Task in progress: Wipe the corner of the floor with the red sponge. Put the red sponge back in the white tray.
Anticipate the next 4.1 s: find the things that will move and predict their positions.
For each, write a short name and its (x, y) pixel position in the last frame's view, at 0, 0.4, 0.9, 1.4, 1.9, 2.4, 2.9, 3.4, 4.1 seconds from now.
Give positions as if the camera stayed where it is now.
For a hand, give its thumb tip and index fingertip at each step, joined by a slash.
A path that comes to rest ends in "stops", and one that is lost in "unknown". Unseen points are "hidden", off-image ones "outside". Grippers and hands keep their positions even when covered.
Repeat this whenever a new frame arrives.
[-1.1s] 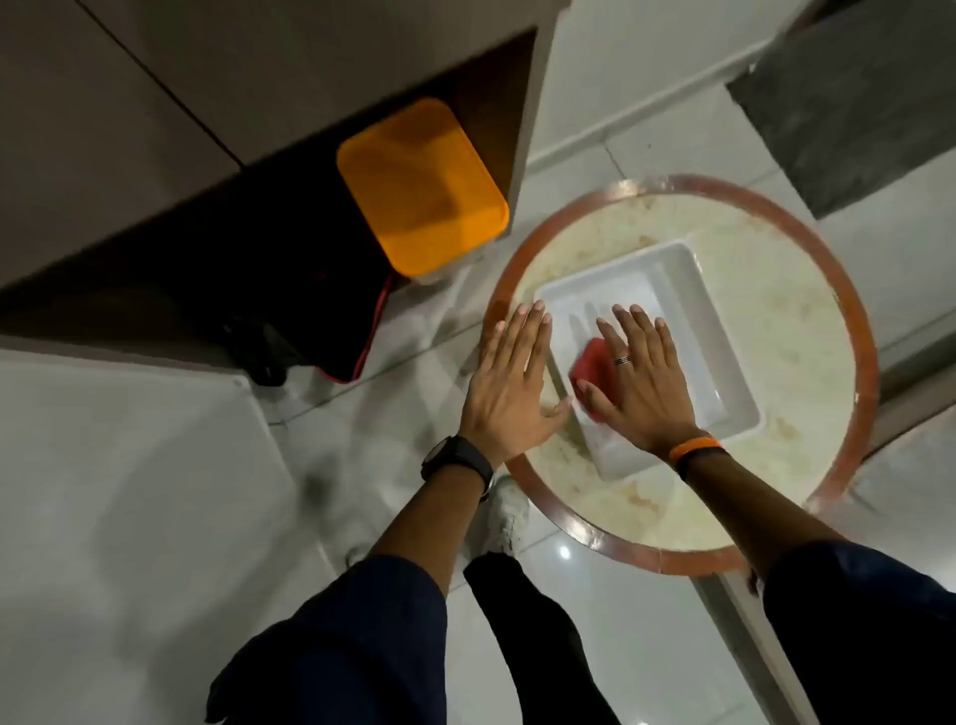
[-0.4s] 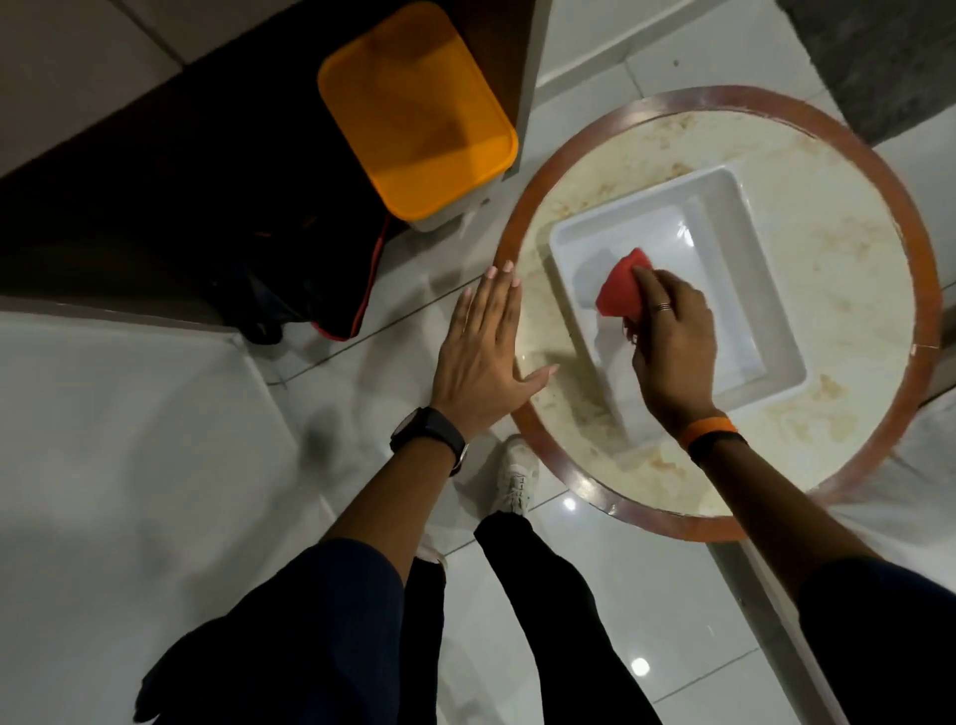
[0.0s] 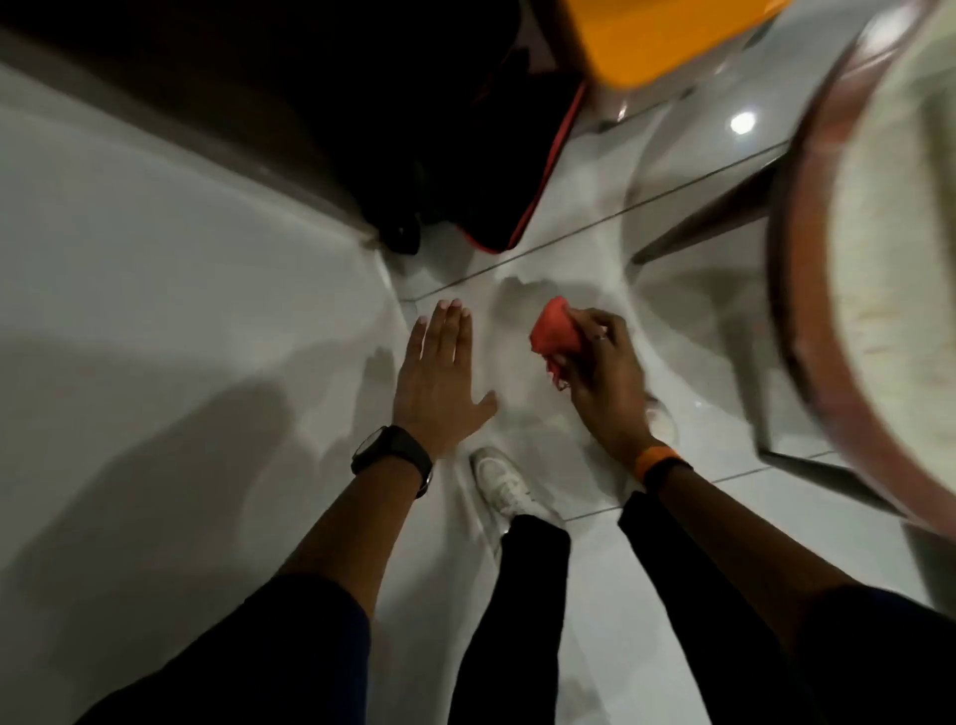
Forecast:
red sponge: (557, 335) (449, 364) (430, 382) (429, 376) (409, 330) (428, 375) (439, 406) (510, 393) outside
left hand: (489, 395)/(450, 317) (423, 394)/(393, 339) (415, 384)/(394, 333) (414, 390)/(399, 343) (414, 383)/(401, 342) (405, 370)/(392, 324) (413, 411)/(399, 348) (489, 420)/(461, 326) outside
right hand: (550, 361)/(559, 319) (445, 362)/(450, 346) (429, 368)/(424, 370) (436, 375)/(438, 364) (413, 328)/(412, 313) (423, 345)/(416, 369) (437, 393)/(433, 403) (530, 411)/(521, 371) outside

